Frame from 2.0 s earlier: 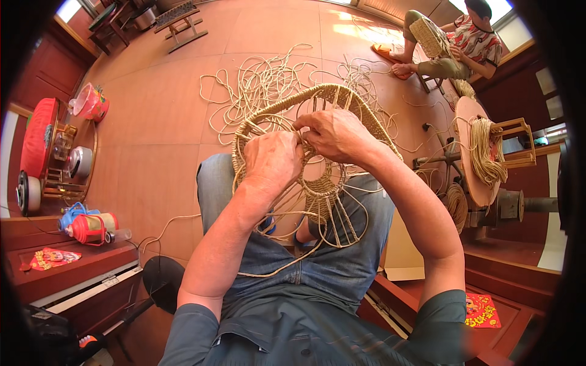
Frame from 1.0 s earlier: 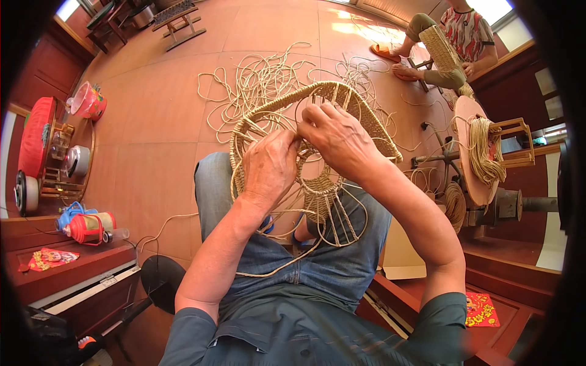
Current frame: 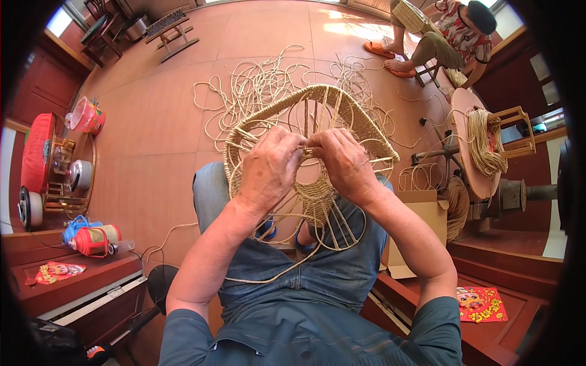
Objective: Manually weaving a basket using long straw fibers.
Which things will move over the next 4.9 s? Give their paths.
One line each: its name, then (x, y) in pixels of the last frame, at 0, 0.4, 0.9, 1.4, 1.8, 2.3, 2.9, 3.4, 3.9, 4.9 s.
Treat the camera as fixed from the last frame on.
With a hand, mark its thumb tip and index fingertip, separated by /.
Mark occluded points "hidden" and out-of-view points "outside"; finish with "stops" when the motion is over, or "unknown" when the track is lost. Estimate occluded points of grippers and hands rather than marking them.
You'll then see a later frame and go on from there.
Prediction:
long straw weaving strand: (306, 145) (316, 139) (313, 130) (313, 131) (315, 136) (312, 143) (261, 157) (265, 161) (286, 187) (283, 196)
left hand: (299, 150)/(302, 142) (309, 146)/(306, 142) (309, 139)/(305, 137) (308, 136)/(305, 135) (310, 141)/(306, 139) (301, 146)/(304, 142) (263, 168)/(257, 153) (264, 173)/(265, 166) (287, 190)/(285, 191) (280, 203)/(277, 199)
right hand: (320, 151)/(315, 143) (326, 135)/(330, 126) (320, 121)/(326, 104) (320, 124)/(329, 113) (326, 138)/(326, 125) (323, 150)/(322, 137) (314, 155)/(310, 141) (313, 153)/(304, 140) (313, 154)/(307, 145) (286, 169)/(298, 132)

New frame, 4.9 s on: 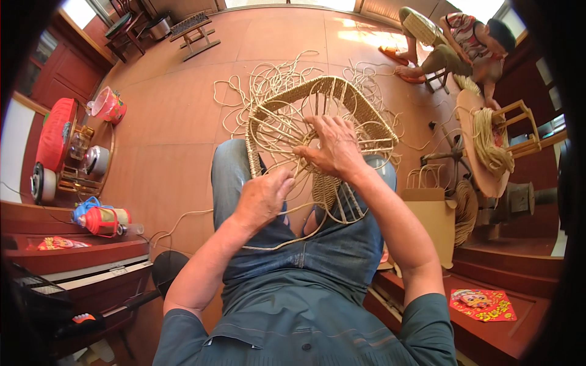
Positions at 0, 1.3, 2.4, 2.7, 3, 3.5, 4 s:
long straw weaving strand: (292, 174) (269, 168) (271, 165) (284, 171) (318, 200) (276, 189) (279, 183)
left hand: (289, 180)/(287, 178) (270, 175)/(274, 169) (272, 173)/(269, 167) (289, 179)/(288, 178) (320, 213)/(318, 211) (277, 202)/(279, 199) (287, 196)/(283, 196)
right hand: (296, 150)/(309, 118) (307, 136)/(306, 121) (294, 152)/(306, 120) (294, 152)/(307, 118) (301, 163)/(307, 115) stops

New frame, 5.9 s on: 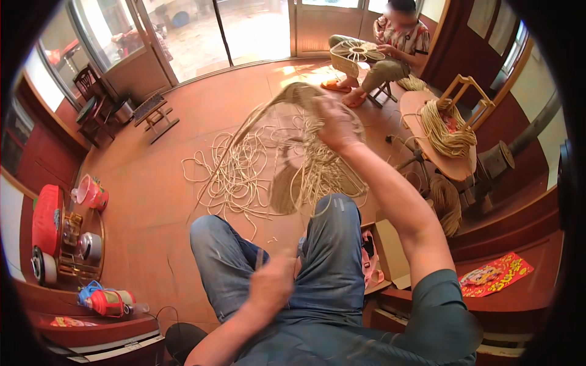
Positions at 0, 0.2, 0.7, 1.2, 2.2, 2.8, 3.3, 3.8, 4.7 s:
partly woven straw basket: (316, 146) (338, 140) (349, 149) (358, 160) (272, 169) (268, 205) (273, 203) (272, 222) (264, 218)
long straw weaving strand: (295, 245) (220, 254) (155, 282) (145, 297) (218, 183) (213, 197) (222, 218) (222, 193) (222, 186)
left hand: (292, 266)/(293, 262) (207, 250)/(195, 236) (131, 269)/(138, 266) (117, 291)/(125, 286) (214, 184)/(211, 169) (212, 195)/(203, 170) (218, 220)/(218, 222) (220, 193)/(220, 195) (219, 185)/(219, 187)
right hand: (322, 121)/(314, 99) (352, 118)/(353, 89) (364, 134)/(373, 108) (371, 146)/(388, 123) (286, 167)/(300, 151) (283, 216)/(294, 195) (283, 211)/(296, 194) (274, 235)/(281, 224) (282, 221)/(276, 200)

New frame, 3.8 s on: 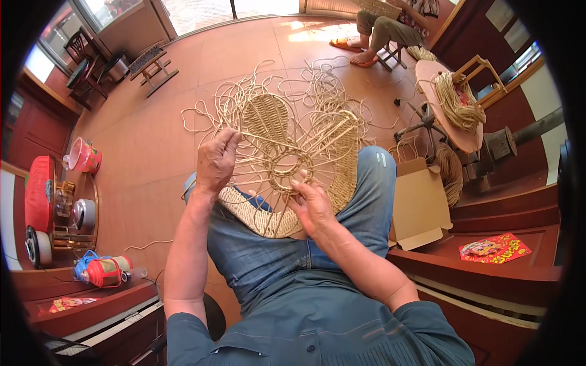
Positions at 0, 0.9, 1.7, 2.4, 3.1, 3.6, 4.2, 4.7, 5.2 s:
long straw weaving strand: (240, 134) (244, 124) (283, 96) (303, 119) (269, 96) (263, 108) (278, 123) stops
left hand: (238, 134)/(237, 136) (238, 125)/(236, 128) (285, 96)/(281, 91) (297, 136)/(295, 130) (268, 106)/(264, 105) (261, 110)/(258, 105) (282, 118)/(265, 115) (275, 120)/(269, 120) (279, 120)/(266, 127)
right hand: (293, 182)/(297, 172) (304, 166)/(301, 143) (301, 169)/(298, 139) (304, 168)/(298, 141) (294, 162)/(285, 136) stops

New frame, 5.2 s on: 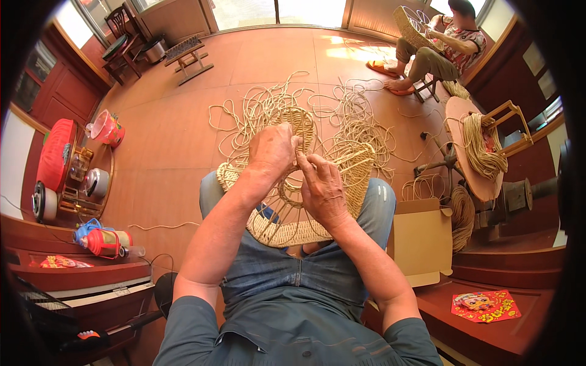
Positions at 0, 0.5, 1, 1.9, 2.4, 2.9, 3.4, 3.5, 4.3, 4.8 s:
long straw weaving strand: (298, 144) (283, 170) (274, 146) (261, 132) (130, 218) (215, 199) (236, 142) (192, 146) (264, 194) (244, 166)
left hand: (299, 139)/(285, 143) (279, 168)/(271, 173) (271, 143)/(269, 139) (260, 150)/(260, 133) (114, 213)/(112, 212) (160, 197)/(153, 184) (233, 142)/(230, 149) (183, 150)/(186, 155) (265, 199)/(264, 194) (243, 169)/(245, 164)
right hand: (308, 181)/(301, 153) (304, 184)/(293, 165) (300, 184)/(286, 160) (296, 177)/(286, 163) (292, 176)/(285, 163) (294, 178)/(283, 163) (302, 177)/(289, 162) (304, 176)/(292, 162) (293, 176)/(281, 166) (288, 181)/(279, 170)

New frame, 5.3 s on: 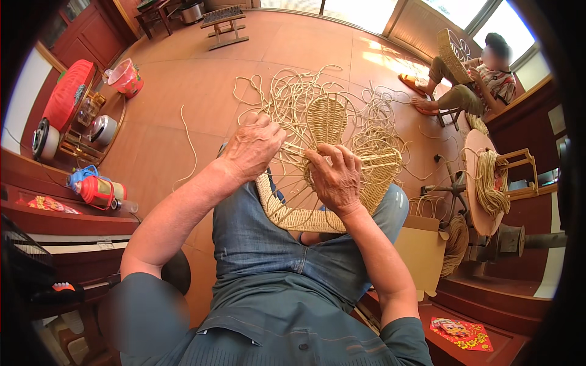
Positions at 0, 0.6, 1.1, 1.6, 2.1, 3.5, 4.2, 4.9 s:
partly woven straw basket: (323, 167) (322, 168) (322, 168) (323, 169) (321, 168) (321, 170) (321, 167) (403, 126)
long straw weaving strand: (284, 137) (293, 189) (273, 162) (296, 188) (277, 201) (284, 199) (344, 213) (229, 186)
left hand: (274, 146)/(274, 141) (283, 201)/(291, 194) (274, 179)/(278, 170) (289, 200)/(294, 193) (269, 207)/(273, 203) (283, 210)/(281, 209) (347, 227)/(343, 228) (222, 177)/(217, 166)
right hand: (314, 165)/(308, 152) (307, 167)/(310, 156) (304, 167)/(310, 157) (313, 168)/(311, 154) (303, 184)/(308, 153) (312, 175)/(311, 154) (312, 160)/(294, 143) (416, 115)/(428, 112)

